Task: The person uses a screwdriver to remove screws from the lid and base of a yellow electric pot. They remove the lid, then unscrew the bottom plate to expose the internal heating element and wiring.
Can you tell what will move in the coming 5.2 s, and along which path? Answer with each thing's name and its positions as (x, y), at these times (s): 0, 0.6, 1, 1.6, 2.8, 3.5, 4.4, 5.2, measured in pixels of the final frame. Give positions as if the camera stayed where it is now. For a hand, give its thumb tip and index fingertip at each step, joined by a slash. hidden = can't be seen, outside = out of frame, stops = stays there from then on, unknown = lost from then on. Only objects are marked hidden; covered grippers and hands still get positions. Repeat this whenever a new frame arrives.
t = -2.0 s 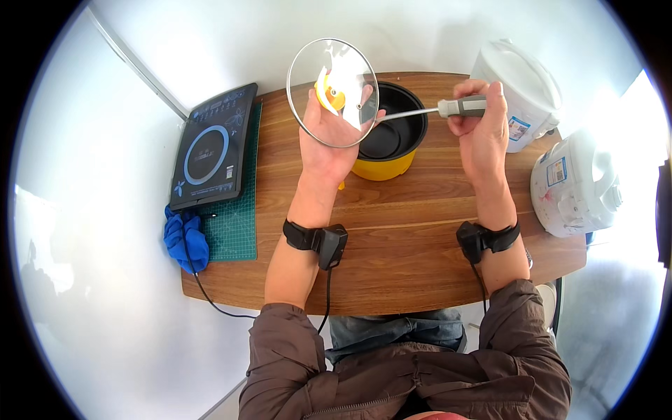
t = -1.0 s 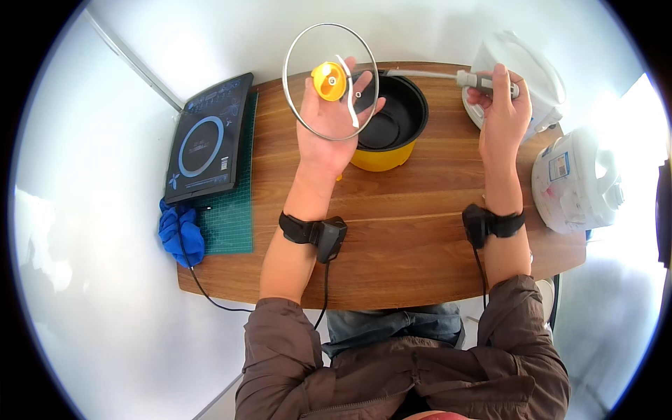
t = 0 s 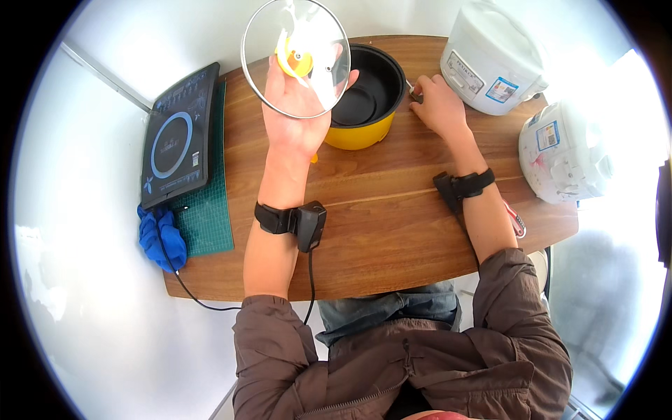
glass pot lid: (296, 58) (315, 58) (318, 57) (318, 55) (293, 56) (280, 54) (281, 54) (285, 57)
yellow lid knob: (294, 58) (313, 55) (315, 54) (316, 54) (291, 55) (274, 54) (276, 54) (279, 58)
stars-and-stripes screwdriver: (512, 218) (512, 218) (512, 218) (476, 161) (394, 52) (381, 35) (373, 37) (365, 44)
small metal screw: (298, 56) (318, 55) (319, 54) (319, 54) (295, 55) (278, 53) (281, 52) (285, 56)
left hand: (275, 57)/(302, 32) (288, 52)/(325, 34) (289, 52)/(324, 35) (290, 51)/(326, 34) (268, 56)/(299, 34) (248, 60)/(276, 34) (249, 59)/(281, 27) (259, 61)/(287, 34)
right hand: (416, 105)/(419, 93) (422, 101)/(431, 94) (468, 160)/(480, 152) (445, 110)/(453, 107) (409, 72)/(395, 48) (414, 53)/(434, 25) (409, 58)/(432, 29) (408, 65)/(417, 34)

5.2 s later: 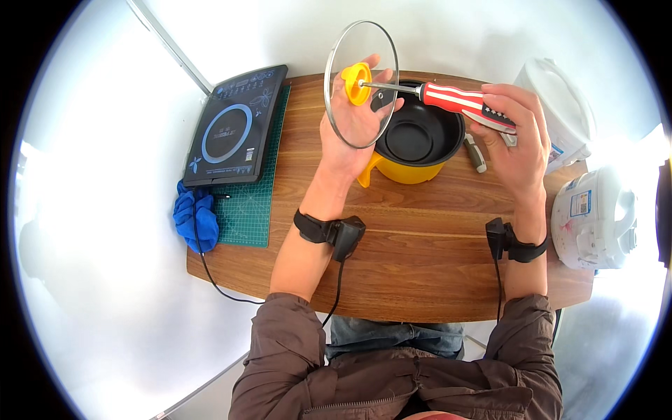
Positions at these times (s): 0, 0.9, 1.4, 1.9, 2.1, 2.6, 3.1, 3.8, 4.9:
right hand: (472, 119)/(486, 94) (468, 118)/(472, 97) (476, 115)/(491, 82) (481, 108)/(486, 93) (482, 110)/(488, 84) (477, 119)/(483, 86) (481, 108)/(485, 75) (483, 95)/(485, 72) (485, 106)/(485, 82)

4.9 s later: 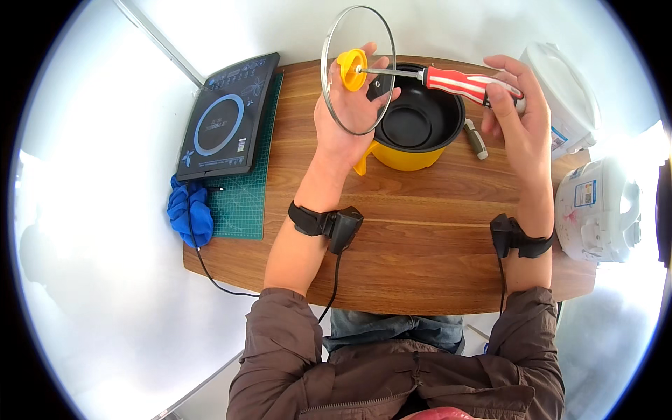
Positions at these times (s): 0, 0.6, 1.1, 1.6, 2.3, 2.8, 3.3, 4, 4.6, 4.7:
glass pot lid: (358, 70) (358, 70) (356, 70) (354, 69) (350, 69) (343, 69) (351, 70) (387, 82) (376, 75) (365, 74)
yellow lid knob: (352, 69) (353, 69) (352, 69) (351, 68) (349, 68) (343, 69) (352, 71) (383, 81) (374, 74) (365, 73)
stars-and-stripes screwdriver: (445, 80) (446, 80) (444, 80) (442, 78) (438, 79) (441, 69) (501, 80) (419, 75) (458, 81) (477, 86)
small metal screw: (359, 69) (360, 69) (358, 69) (357, 68) (353, 68) (346, 68) (352, 70) (385, 77) (417, 86) (435, 88)
left hand: (330, 66)/(363, 48) (331, 65)/(365, 49) (328, 65)/(362, 48) (328, 65)/(362, 50) (328, 65)/(359, 47) (327, 65)/(353, 45) (334, 67)/(361, 47) (364, 75)/(397, 65) (355, 70)/(387, 60) (349, 66)/(378, 52)
right hand: (487, 88)/(485, 63) (479, 82)/(484, 50) (476, 84)/(480, 55) (474, 88)/(481, 54) (471, 100)/(469, 74) (478, 99)/(475, 75) (484, 87)/(474, 81) (391, 84)/(401, 83) (424, 90)/(425, 83) (443, 92)/(446, 86)

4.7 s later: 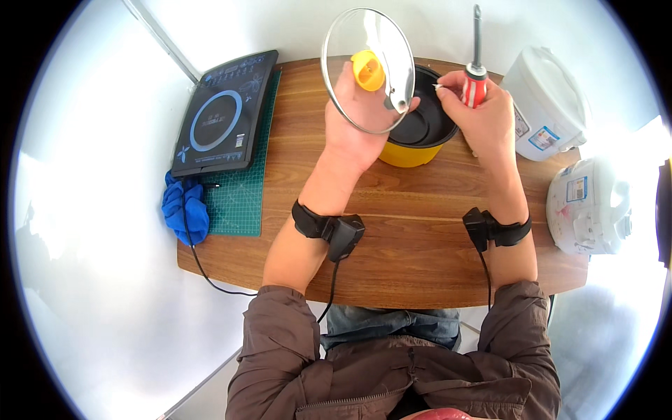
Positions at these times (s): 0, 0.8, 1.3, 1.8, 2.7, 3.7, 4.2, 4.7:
glass pot lid: (368, 71) (350, 67) (349, 65) (353, 67) (402, 85) (538, 130) (513, 112) (507, 113)
yellow lid knob: (368, 70) (354, 65) (355, 66) (358, 67) (412, 87) (469, 139) (491, 178) (494, 172)
stars-and-stripes screwdriver: (475, 85) (502, 138) (495, 143) (497, 144) (484, 80) (596, 125) (582, 112) (579, 111)
small metal screw: (437, 86) hidden hidden (487, 150) hidden (488, 150) stops
left hand: (352, 63)/(380, 51) (331, 62)/(358, 45) (330, 64)/(357, 47) (331, 64)/(359, 48) (379, 71)/(418, 70) (451, 124)/(467, 126) (484, 183)/(491, 168) (479, 181)/(493, 163)
right hand: (442, 90)/(444, 85) (491, 141)/(495, 140) (490, 150)/(495, 148) (493, 149)/(495, 146) (454, 82)/(452, 77) (575, 118)/(567, 111) (562, 106)/(556, 101) (558, 107)/(551, 102)

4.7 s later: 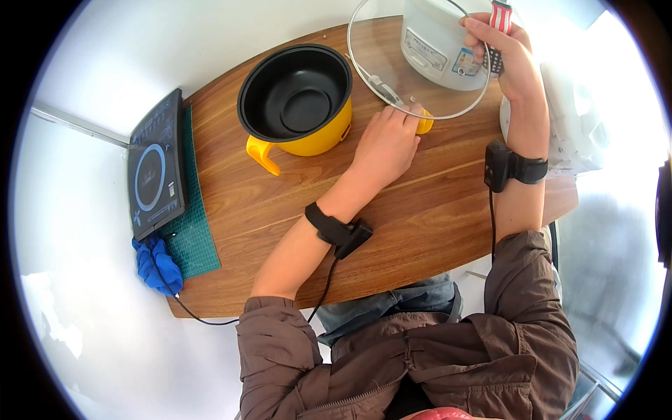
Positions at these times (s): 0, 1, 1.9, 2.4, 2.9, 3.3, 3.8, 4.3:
glass pot lid: (419, 52) (443, 137) (437, 144) (438, 128) (447, 128) (456, 109) (450, 109) (450, 109)
stars-and-stripes screwdriver: (501, 19) (490, 33) (484, 37) (475, 67) (437, 80) (410, 82) (394, 98) (368, 79)
left hand: (414, 135)/(423, 111) (402, 125)/(410, 138) (403, 137)/(408, 147) (413, 127)/(417, 137) (418, 139)/(426, 123) (408, 133)/(418, 126) (353, 134)/(370, 118) (245, 121)/(232, 104)
right hand: (472, 23)/(464, 21) (463, 35)/(465, 41) (461, 39)/(472, 52) (453, 69)/(461, 79) (415, 84)/(407, 77) (399, 83)/(382, 76) (400, 89)/(374, 92) (368, 70)/(353, 76)

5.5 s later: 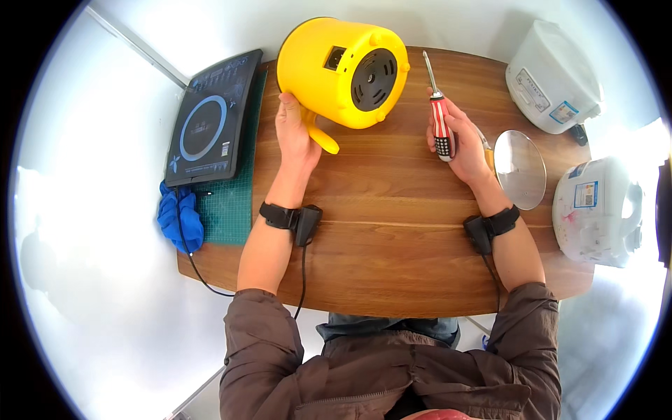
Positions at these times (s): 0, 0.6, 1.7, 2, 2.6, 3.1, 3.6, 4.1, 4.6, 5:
stars-and-stripes screwdriver: (439, 110) (429, 114) (416, 119) (418, 120) (421, 110) (414, 113) (416, 109) (413, 102) (401, 109) (408, 122)
yellow electric pot: (342, 72) (335, 79) (335, 83) (335, 83) (333, 82) (327, 80) (327, 83) (326, 82) (332, 82) (346, 87)
left hand: (284, 97)/(305, 82) (279, 100)/(303, 89) (278, 99)/(298, 87) (278, 99)/(297, 87) (280, 99)/(300, 86) (276, 99)/(295, 86) (272, 97)/(293, 87) (264, 99)/(291, 89) (274, 97)/(298, 85) (282, 95)/(311, 84)
right hand: (446, 117)/(427, 97) (433, 127)/(430, 111) (429, 133)/(426, 120) (430, 132)/(426, 120) (434, 124)/(440, 110) (443, 115)/(432, 117) (435, 119)/(438, 111) (435, 121)/(460, 93) (414, 142)/(438, 103) (416, 150)/(431, 133)

